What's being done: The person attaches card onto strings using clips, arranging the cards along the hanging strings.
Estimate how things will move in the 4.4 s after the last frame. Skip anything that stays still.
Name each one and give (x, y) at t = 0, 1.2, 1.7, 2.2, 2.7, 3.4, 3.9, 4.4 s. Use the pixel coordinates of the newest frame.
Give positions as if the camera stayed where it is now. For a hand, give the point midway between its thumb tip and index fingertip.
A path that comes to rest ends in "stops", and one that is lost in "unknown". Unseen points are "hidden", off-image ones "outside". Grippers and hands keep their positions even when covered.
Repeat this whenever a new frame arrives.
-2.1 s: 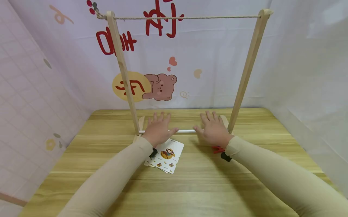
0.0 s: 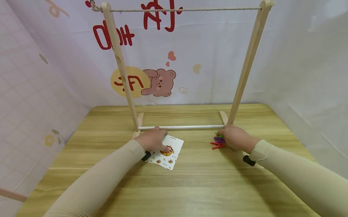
white monkey card: (167, 151) (165, 152) (164, 154) (162, 153) (161, 154) (158, 154) (158, 152) (159, 149)
green clip: (219, 136) hidden hidden (218, 135) (217, 133) (217, 132) (216, 132) (215, 129)
left hand: (169, 143) (168, 146) (166, 149) (165, 148) (166, 149) (163, 148) (162, 148) (161, 141)
right hand: (222, 137) (219, 138) (220, 140) (218, 138) (217, 136) (216, 135) (215, 135) (214, 130)

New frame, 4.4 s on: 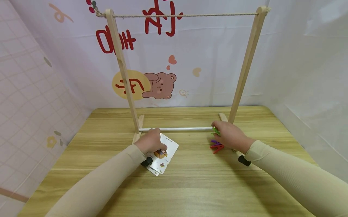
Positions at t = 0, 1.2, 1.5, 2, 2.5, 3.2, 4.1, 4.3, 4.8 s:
white monkey card: (161, 152) (156, 128) (157, 122) (157, 114) (157, 105) (155, 90) (153, 68) (152, 62) (151, 48)
green clip: (216, 131) (211, 116) (208, 111) (204, 105) (199, 95) (187, 77) (171, 51) (167, 44) (159, 27)
left hand: (163, 143) (157, 113) (156, 106) (154, 99) (152, 90) (148, 75) (144, 57) (143, 51) (141, 37)
right hand: (215, 132) (209, 116) (207, 112) (203, 106) (199, 96) (187, 78) (169, 51) (167, 43) (158, 26)

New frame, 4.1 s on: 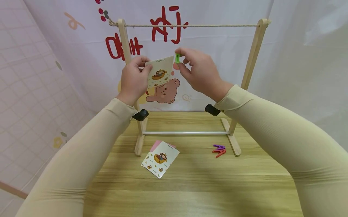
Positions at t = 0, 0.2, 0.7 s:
white monkey card: (159, 73) (159, 68) (159, 55)
green clip: (178, 58) (175, 52) (168, 36)
left hand: (152, 63) (151, 58) (150, 45)
right hand: (176, 58) (174, 51) (167, 35)

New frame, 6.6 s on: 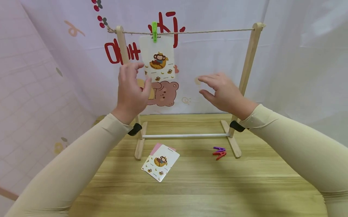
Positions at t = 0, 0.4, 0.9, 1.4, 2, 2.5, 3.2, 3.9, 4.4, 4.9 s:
left hand: (146, 70) (162, 99) (171, 131) (171, 148) (168, 159) (168, 159) (169, 158) (167, 157) (168, 157) (169, 154)
right hand: (200, 85) (207, 109) (210, 127) (213, 141) (217, 156) (217, 157) (216, 156) (216, 158) (215, 157) (212, 156)

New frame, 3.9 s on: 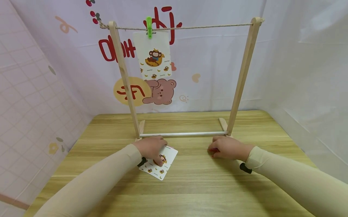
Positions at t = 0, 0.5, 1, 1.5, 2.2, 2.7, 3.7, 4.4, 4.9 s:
white monkey card: (160, 161) (160, 160) (161, 159) (161, 158) (162, 157) (164, 156) (167, 154) (170, 151) (173, 147)
left hand: (165, 156) (166, 156) (167, 153) (168, 150) (167, 142) (167, 141) (169, 139) (171, 138) (172, 135)
right hand: (214, 156) (213, 155) (211, 155) (211, 157) (209, 154) (211, 152) (209, 153) (208, 144) (207, 136)

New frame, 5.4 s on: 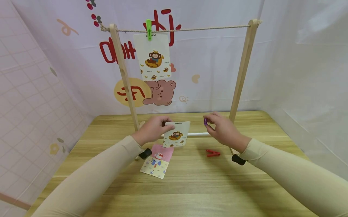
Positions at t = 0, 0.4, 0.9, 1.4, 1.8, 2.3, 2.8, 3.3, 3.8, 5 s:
white monkey card: (176, 134) (177, 124) (177, 113) (178, 102) (179, 97) (180, 90) (179, 83) (179, 76) (179, 68) (181, 54)
purple clip: (206, 122) (204, 114) (200, 107) (198, 99) (197, 93) (195, 86) (194, 76) (194, 68) (193, 57) (190, 33)
left hand: (174, 128) (175, 119) (175, 108) (176, 97) (177, 91) (177, 84) (176, 76) (176, 69) (176, 60) (177, 43)
right hand: (206, 123) (204, 115) (201, 108) (200, 100) (199, 94) (197, 86) (196, 76) (196, 67) (197, 56) (193, 30)

